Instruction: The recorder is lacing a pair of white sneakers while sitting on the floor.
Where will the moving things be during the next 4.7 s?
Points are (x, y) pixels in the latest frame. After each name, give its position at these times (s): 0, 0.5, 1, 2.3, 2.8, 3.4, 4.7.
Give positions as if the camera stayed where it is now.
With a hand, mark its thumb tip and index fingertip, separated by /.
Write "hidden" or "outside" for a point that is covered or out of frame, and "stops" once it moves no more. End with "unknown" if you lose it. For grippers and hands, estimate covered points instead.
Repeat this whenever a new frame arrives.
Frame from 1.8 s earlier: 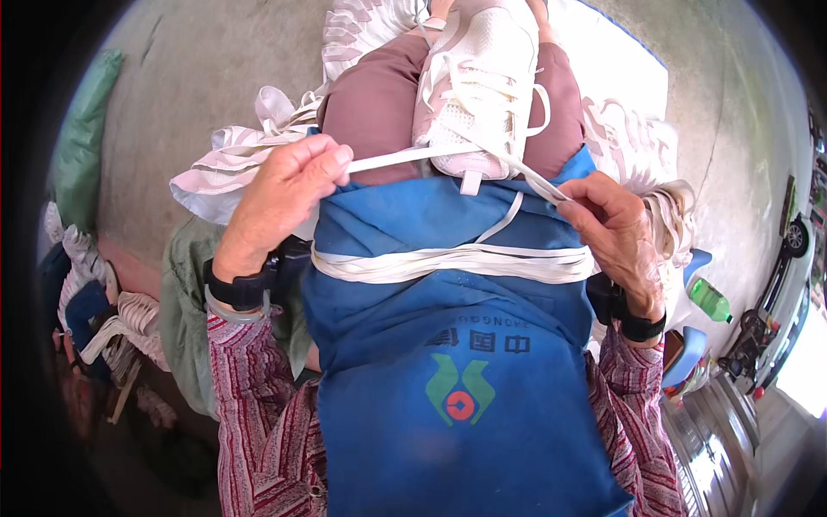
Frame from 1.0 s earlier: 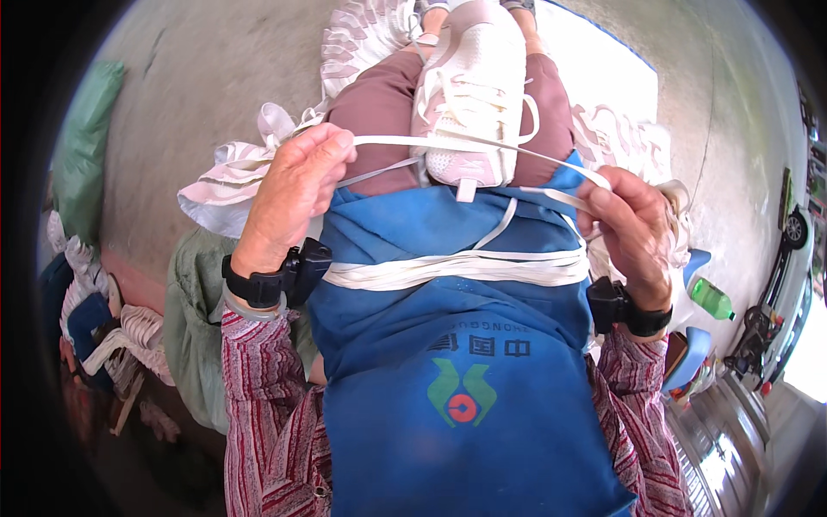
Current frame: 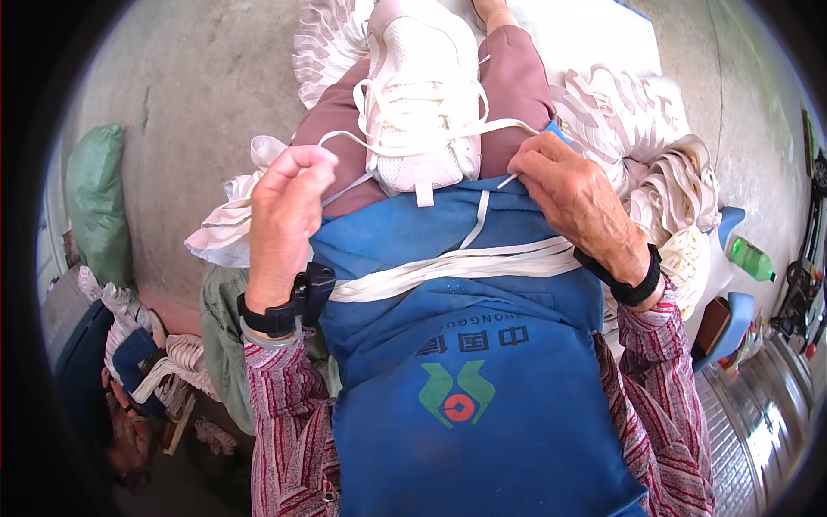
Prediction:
white and pink sneaker upper: (423, 101) (425, 85) (425, 77) (432, 81) (427, 92) (423, 86) (422, 84)
flat white shoelace: (424, 136) (428, 128) (432, 118) (440, 128) (420, 142) (397, 131) (384, 99)
left hand: (316, 163)/(328, 159) (446, 169)/(453, 164) (463, 162)/(466, 157) (457, 170)/(455, 163) (335, 159)/(337, 161) (341, 132)/(350, 117) (350, 108)/(374, 130)
right hand: (527, 180)/(521, 173) (500, 149)/(496, 142) (503, 152)/(506, 152) (501, 157)/(492, 142) (500, 147)/(487, 122) (422, 169)/(431, 144) (424, 106)/(428, 104)

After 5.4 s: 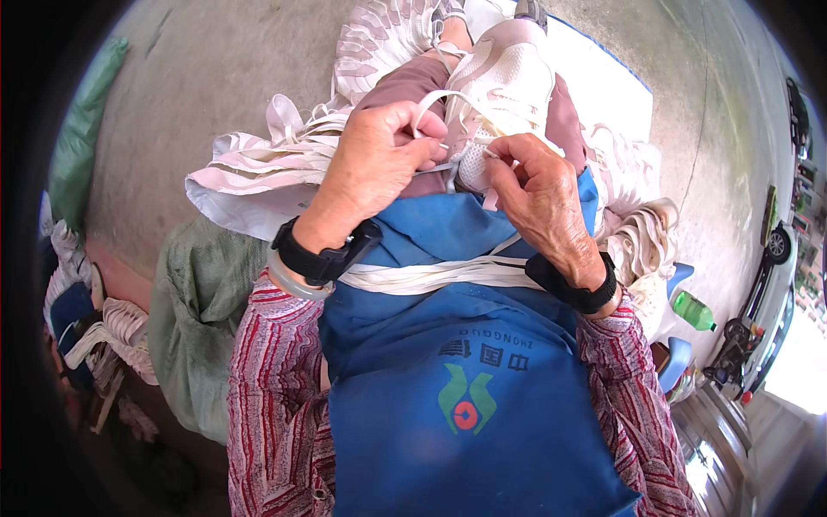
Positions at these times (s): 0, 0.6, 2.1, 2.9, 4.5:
flat white shoelace: (465, 114) (469, 117) (473, 110) (489, 122) (490, 125)
left hand: (438, 142)/(441, 133) (439, 141)/(436, 128) (435, 139)/(429, 126) (448, 125)/(443, 112) (466, 104)/(459, 106)
right hand: (493, 165)/(496, 160) (473, 159)/(477, 153) (464, 158)/(466, 156) (476, 160)/(482, 162) (563, 160)/(560, 144)

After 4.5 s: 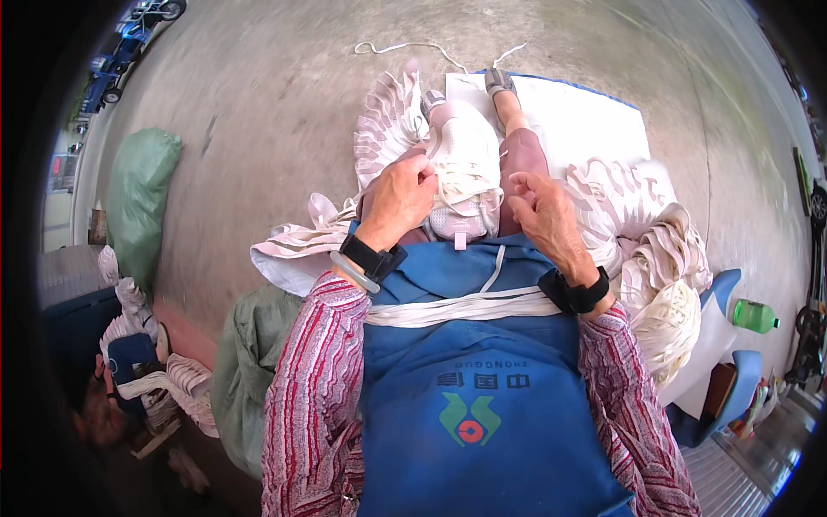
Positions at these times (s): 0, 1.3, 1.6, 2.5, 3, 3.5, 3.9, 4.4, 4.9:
white and pink sneaker upper: (463, 172) (460, 171) (460, 171) (458, 168) (456, 165) (457, 175) (461, 181) (456, 185) (371, 197)
flat white shoelace: (460, 189) (459, 195) (463, 188) (456, 181) (456, 181) (444, 183) (432, 189) (421, 190) (323, 174)
left hand: (434, 178)/(431, 180) (414, 205)/(408, 201) (410, 228)/(407, 230) (419, 227)/(409, 228) (456, 264)/(451, 253) (462, 292)/(459, 280) (450, 265)/(443, 254) (477, 251)/(462, 255) (305, 221)/(336, 197)
right hand: (516, 197)/(513, 185) (545, 216)/(545, 209) (490, 215)/(510, 185) (478, 219)/(505, 176) (480, 207)/(503, 182) (508, 191)/(498, 184) (507, 191)/(490, 204) (498, 219)/(479, 215) (472, 292)/(468, 282)

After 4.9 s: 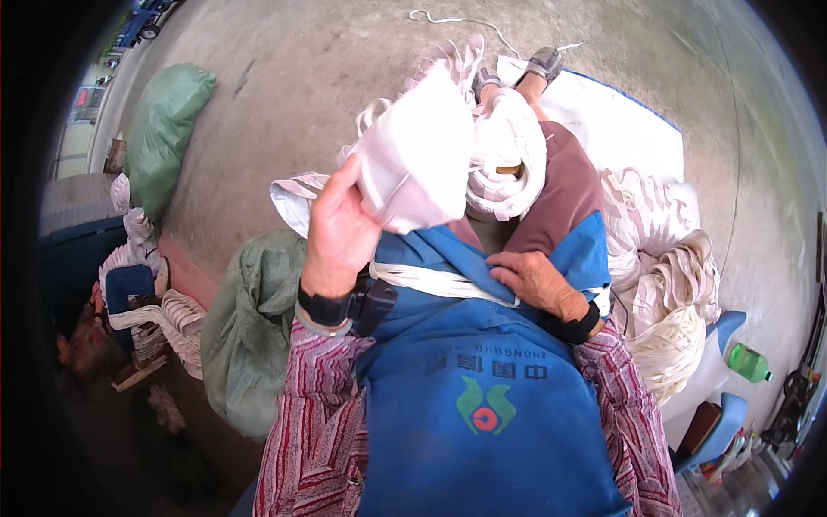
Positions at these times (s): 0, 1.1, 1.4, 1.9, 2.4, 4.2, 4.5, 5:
white and pink sneaker upper: (413, 153) (343, 197) (336, 185) (323, 213) (328, 202) (326, 212) stops
left hand: (341, 163)/(377, 146) (312, 208)/(315, 209) (310, 185)/(313, 189) (334, 165)/(324, 134) (374, 165)/(353, 164) (463, 194)/(447, 190) (478, 142)/(461, 129) (481, 173)/(465, 142)
right hand: (495, 270)/(492, 260) (388, 195)/(391, 182) (358, 181)/(357, 171) (424, 185)/(418, 166) (423, 220)/(427, 216) (520, 195)/(535, 171) (518, 171)/(531, 165) (518, 180)/(535, 159)

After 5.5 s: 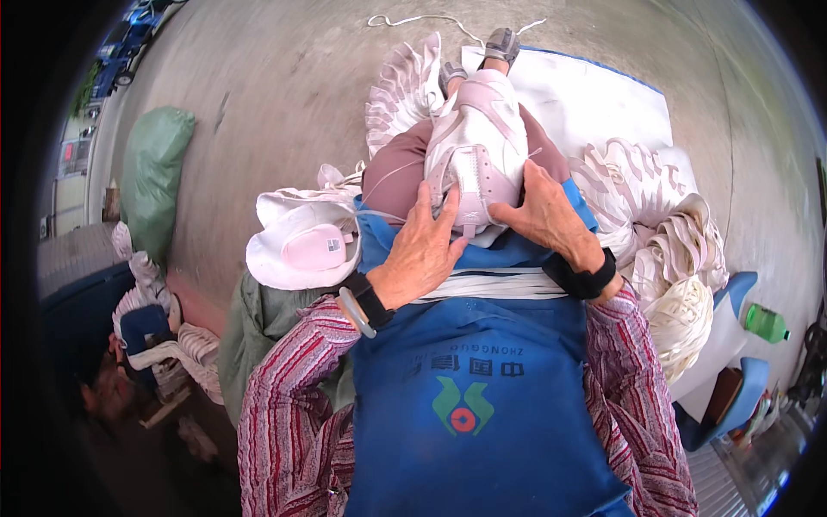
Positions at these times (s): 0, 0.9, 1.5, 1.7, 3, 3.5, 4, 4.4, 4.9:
left hand: (460, 241)/(449, 185) (443, 180)/(426, 172) (427, 206)/(420, 199) (424, 207)/(415, 199) (452, 217)/(432, 194) (466, 244)/(475, 186) (464, 255)/(477, 195) (471, 246)/(478, 186) (469, 242)/(483, 181)
right hand: (498, 206)/(522, 172) (484, 225)/(461, 178) (470, 224)/(453, 199) (463, 227)/(445, 199) (492, 203)/(503, 168) (506, 206)/(512, 182) (502, 208)/(510, 186) (482, 133)/(497, 109) (515, 138)/(533, 132)

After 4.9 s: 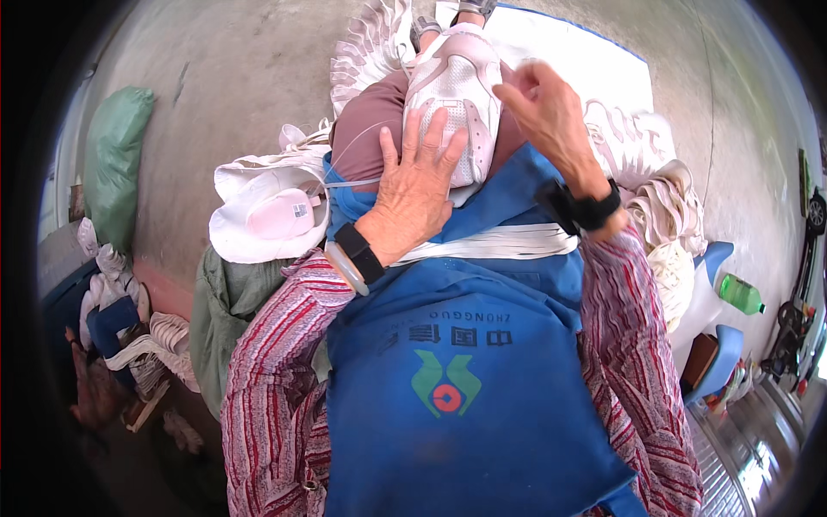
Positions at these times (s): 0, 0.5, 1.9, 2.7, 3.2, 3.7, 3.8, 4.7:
flat white shoelace: hidden hidden (519, 221) (383, 221) (373, 237) (376, 232) (386, 225) (387, 225)
left hand: (444, 198)/(461, 131) (431, 209)/(433, 139) (467, 277)/(463, 276) (236, 172)/(264, 172) (266, 200)/(273, 187) (282, 203)/(284, 188) (326, 225)/(339, 216) (333, 186)/(331, 194)
right hand: (498, 86)/(516, 81) (469, 174)/(491, 180) (664, 175)/(657, 164) (397, 332)/(364, 306) (552, 175)/(547, 158) (507, 198)/(503, 189) (485, 210)/(488, 198) (521, 152)/(526, 140)

